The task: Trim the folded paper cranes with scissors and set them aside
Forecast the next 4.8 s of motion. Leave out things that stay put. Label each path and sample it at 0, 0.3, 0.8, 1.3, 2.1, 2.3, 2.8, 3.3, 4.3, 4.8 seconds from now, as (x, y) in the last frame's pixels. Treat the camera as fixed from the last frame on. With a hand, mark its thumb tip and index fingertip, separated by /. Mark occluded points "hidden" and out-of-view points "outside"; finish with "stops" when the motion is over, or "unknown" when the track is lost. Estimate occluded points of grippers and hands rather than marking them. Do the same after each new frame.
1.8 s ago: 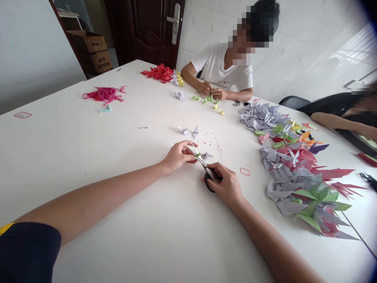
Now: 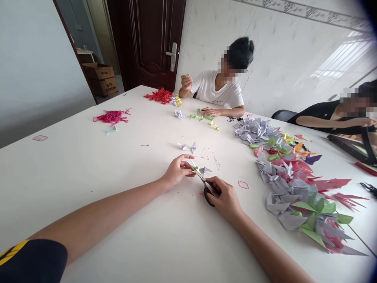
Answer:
small green paper crane: (196, 168) (195, 166) (189, 162) stops
left hand: (198, 170)/(195, 159) (197, 167)/(192, 157) (191, 162)/(188, 154) (187, 162)/(187, 154) (189, 160)/(188, 158) (191, 160)/(189, 161) (191, 161)/(190, 159) (192, 159)/(190, 158) (190, 159)/(189, 155) (189, 160)/(187, 154)
right hand: (205, 191)/(206, 184) (206, 191)/(206, 184) (207, 191)/(207, 184) (209, 191)/(206, 185) (213, 191)/(207, 184) (214, 191)/(207, 183) (213, 191)/(207, 183) (213, 190)/(210, 184) (213, 188)/(208, 181) (215, 190)/(207, 182)

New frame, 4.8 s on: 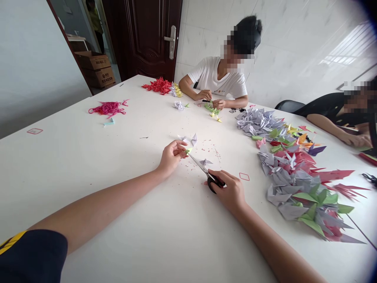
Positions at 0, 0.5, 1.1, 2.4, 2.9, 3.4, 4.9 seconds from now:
small green paper crane: (188, 151) (188, 152) (188, 151) (194, 159) (195, 160) (196, 160) (199, 163)
left hand: (189, 152)/(187, 146) (186, 157)/(186, 149) (193, 151)/(188, 151) (195, 160)/(192, 153) (196, 161)/(192, 154) (196, 161)/(193, 153) (195, 165)/(195, 153)
right hand: (215, 181)/(208, 173) (214, 183)/(207, 175) (214, 183)/(208, 175) (208, 182)/(207, 175) (205, 184)/(206, 178) (205, 184)/(207, 179) (202, 182)/(208, 177)

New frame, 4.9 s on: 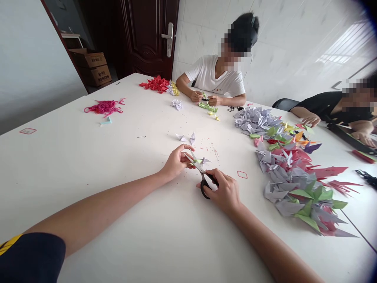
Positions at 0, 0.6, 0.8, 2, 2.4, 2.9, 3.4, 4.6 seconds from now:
small green paper crane: (197, 162) (198, 162) (198, 163) (198, 163) (191, 155) (186, 151) stops
left hand: (193, 164)/(193, 152) (192, 164)/(193, 153) (193, 163)/(193, 152) (193, 165)/(194, 153) (191, 156)/(189, 149) (186, 153)/(183, 150) stops
right hand: (201, 181)/(207, 176) (202, 181)/(206, 177) (203, 181)/(206, 176) (202, 181)/(206, 177) (204, 180)/(207, 172) (210, 182)/(207, 176) (209, 183)/(205, 176) (204, 183)/(204, 177)

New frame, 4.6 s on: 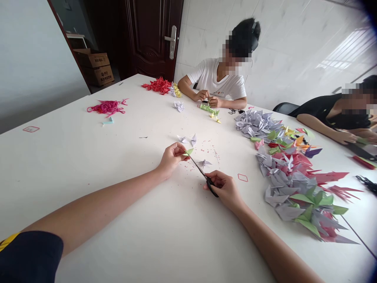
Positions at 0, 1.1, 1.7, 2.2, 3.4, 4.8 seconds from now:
black-handled scissors: (205, 176) (205, 176) (205, 175) (205, 175) (205, 174) (212, 169)
right hand: (205, 185)/(204, 179) (202, 185)/(205, 180) (209, 184)/(206, 178) (211, 184)/(208, 177) (211, 183)/(208, 177) (209, 177)/(213, 174)

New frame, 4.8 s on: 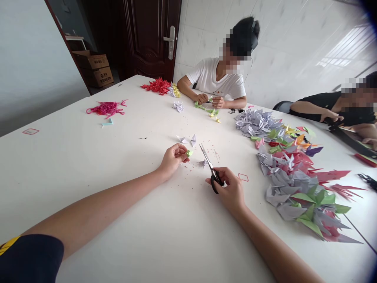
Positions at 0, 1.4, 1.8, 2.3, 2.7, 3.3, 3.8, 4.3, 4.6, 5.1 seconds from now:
black-handled scissors: (212, 169) (206, 174) stops
left hand: (191, 154)/(187, 153) (189, 154)/(188, 153) (189, 155)/(188, 154) (191, 156)/(189, 156) (192, 156)/(190, 156) (193, 157)/(190, 156) (195, 158)/(192, 158) stops
right hand: (209, 177)/(214, 174) (207, 183)/(207, 177) stops

